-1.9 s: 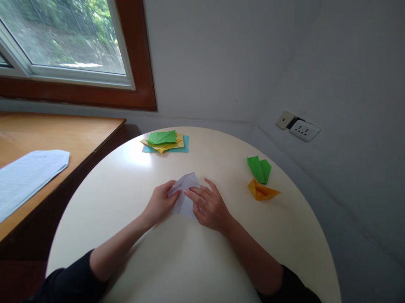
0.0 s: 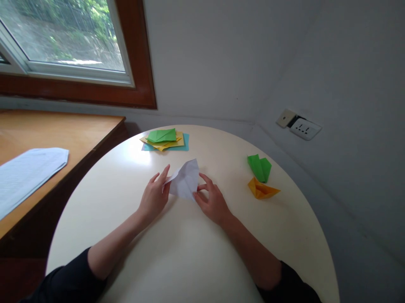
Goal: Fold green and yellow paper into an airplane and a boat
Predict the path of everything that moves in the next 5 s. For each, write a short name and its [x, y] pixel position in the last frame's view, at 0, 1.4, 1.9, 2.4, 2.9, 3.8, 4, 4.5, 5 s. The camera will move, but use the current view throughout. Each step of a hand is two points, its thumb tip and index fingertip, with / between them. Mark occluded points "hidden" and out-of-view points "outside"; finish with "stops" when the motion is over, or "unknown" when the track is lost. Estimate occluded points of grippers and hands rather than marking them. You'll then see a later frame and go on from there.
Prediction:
white origami paper: [185, 180] [190, 180] [191, 182] [190, 182] [189, 182] [190, 185] stops
left hand: [169, 182]/[170, 166] [192, 210]/[191, 195] [188, 206]/[193, 200] [190, 210]/[195, 198] [190, 211]/[195, 198] [186, 211]/[191, 203] [185, 213]/[193, 203] [189, 208]/[189, 194] [192, 209]/[190, 191]
right hand: [196, 193]/[198, 175] [193, 194]/[192, 190] [201, 189]/[197, 188] [202, 191]/[197, 192] [198, 195]/[196, 194] [198, 199]/[187, 197] [198, 199]/[190, 200] [201, 198]/[195, 199] [203, 194]/[192, 189]

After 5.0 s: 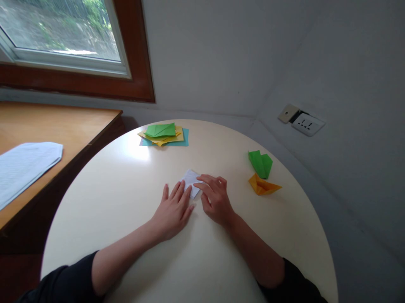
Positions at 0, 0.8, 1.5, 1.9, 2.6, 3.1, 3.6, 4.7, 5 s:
white origami paper: [192, 183] [190, 184] [189, 185] [189, 183] [186, 185] [185, 182] [187, 184] [197, 193] [196, 192]
left hand: [192, 205]/[191, 188] [191, 206]/[193, 190] [186, 199]/[185, 185] [182, 194]/[180, 181] [188, 197]/[182, 173] [179, 186]/[180, 171] [180, 184]/[178, 171] [186, 194]/[187, 191] [183, 188]/[186, 184]
right hand: [204, 191]/[192, 185] [194, 192]/[189, 181] [198, 190]/[194, 179] [198, 189]/[195, 181] [205, 183]/[203, 169] [194, 192]/[192, 178] [199, 187]/[194, 184] [216, 173]/[217, 185] [216, 173]/[214, 181]

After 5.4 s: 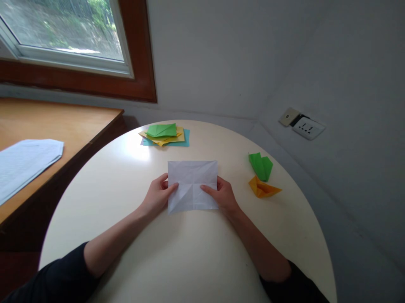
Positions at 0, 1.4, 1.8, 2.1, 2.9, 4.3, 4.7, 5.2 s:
white origami paper: [193, 185] [189, 183] [191, 182] [193, 184] [193, 188] [184, 187] [187, 190] [195, 194]
left hand: [184, 183]/[181, 177] [183, 189]/[184, 186] [179, 189]/[180, 193] [180, 191]/[179, 196] [178, 197]/[187, 190] [179, 202]/[184, 194] [182, 204]/[188, 194] [184, 213]/[189, 190]
right hand: [201, 186]/[202, 180] [196, 192]/[199, 174] [198, 191]/[200, 175] [198, 191]/[201, 175] [199, 189]/[197, 191] [194, 196]/[189, 187] [187, 206]/[186, 186] [183, 213]/[181, 189]

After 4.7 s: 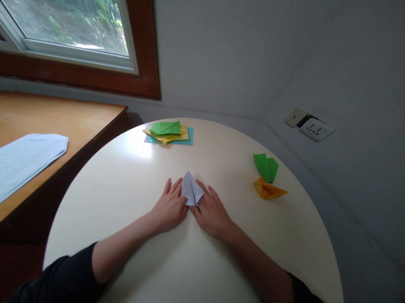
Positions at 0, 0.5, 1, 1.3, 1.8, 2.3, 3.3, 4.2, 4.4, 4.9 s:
white origami paper: [191, 189] [199, 193] [197, 193] [197, 193] [200, 190] [188, 195] [189, 195] [185, 194] stops
left hand: [186, 203]/[192, 193] [188, 212]/[193, 189] [186, 214]/[191, 192] [180, 219]/[189, 198] [197, 215]/[212, 207] [217, 233]/[214, 197] [206, 217]/[197, 187] [201, 208]/[194, 182] [199, 205]/[193, 180] [196, 201]/[193, 185]
right hand: [191, 205]/[190, 185] [187, 213]/[186, 187] [186, 211]/[188, 186] [189, 204]/[189, 187] [190, 208]/[189, 190] [192, 204]/[191, 186] [190, 210]/[191, 187] [192, 205]/[196, 184] stops

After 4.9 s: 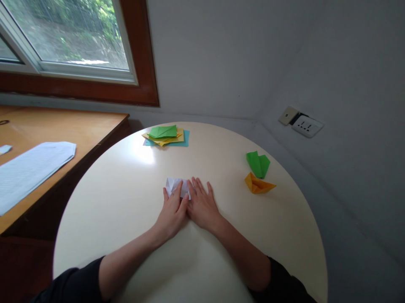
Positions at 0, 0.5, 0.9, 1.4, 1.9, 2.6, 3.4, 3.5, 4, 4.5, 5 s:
white origami paper: [177, 188] [177, 187] [177, 187] [179, 186] [182, 190] [188, 192] [187, 193] [187, 193] [193, 194] stops
left hand: [187, 194]/[185, 181] [194, 202]/[192, 183] [198, 207]/[200, 188] [202, 212]/[203, 191] [204, 214]/[204, 193] [202, 217]/[210, 201] [205, 224]/[211, 210] [205, 223]/[209, 212] [187, 193]/[185, 179] [182, 195]/[188, 187] [184, 202]/[188, 185]
right hand: [185, 199]/[188, 182] [188, 201]/[189, 182] [188, 205]/[190, 182] [184, 205]/[185, 185] [189, 207]/[185, 187] [199, 214]/[194, 174] [195, 199]/[189, 184] [195, 199]/[190, 185] [200, 198]/[193, 184] [197, 196]/[193, 184] [196, 190]/[202, 178]

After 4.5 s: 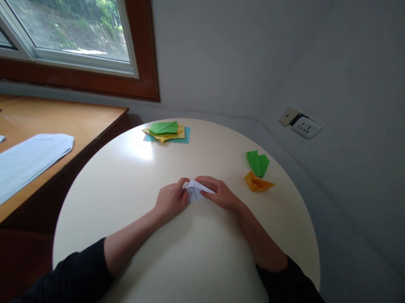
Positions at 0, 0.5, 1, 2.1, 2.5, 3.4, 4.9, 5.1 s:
white origami paper: [196, 189] [197, 192] [199, 193] [203, 199] [200, 198] [197, 199] [195, 195] [189, 186]
left hand: [184, 191]/[189, 183] [186, 198]/[189, 181] [185, 201]/[189, 183] [188, 198]/[195, 191] [188, 196]/[191, 196] [186, 198]/[192, 187] [198, 214]/[200, 195] [190, 203]/[192, 187]
right hand: [199, 192]/[195, 180] [198, 187]/[204, 175] [201, 189]/[196, 186] [209, 184]/[208, 179] [204, 187]/[207, 194] [203, 198]/[193, 204] [213, 186]/[209, 188] [213, 188]/[206, 190]

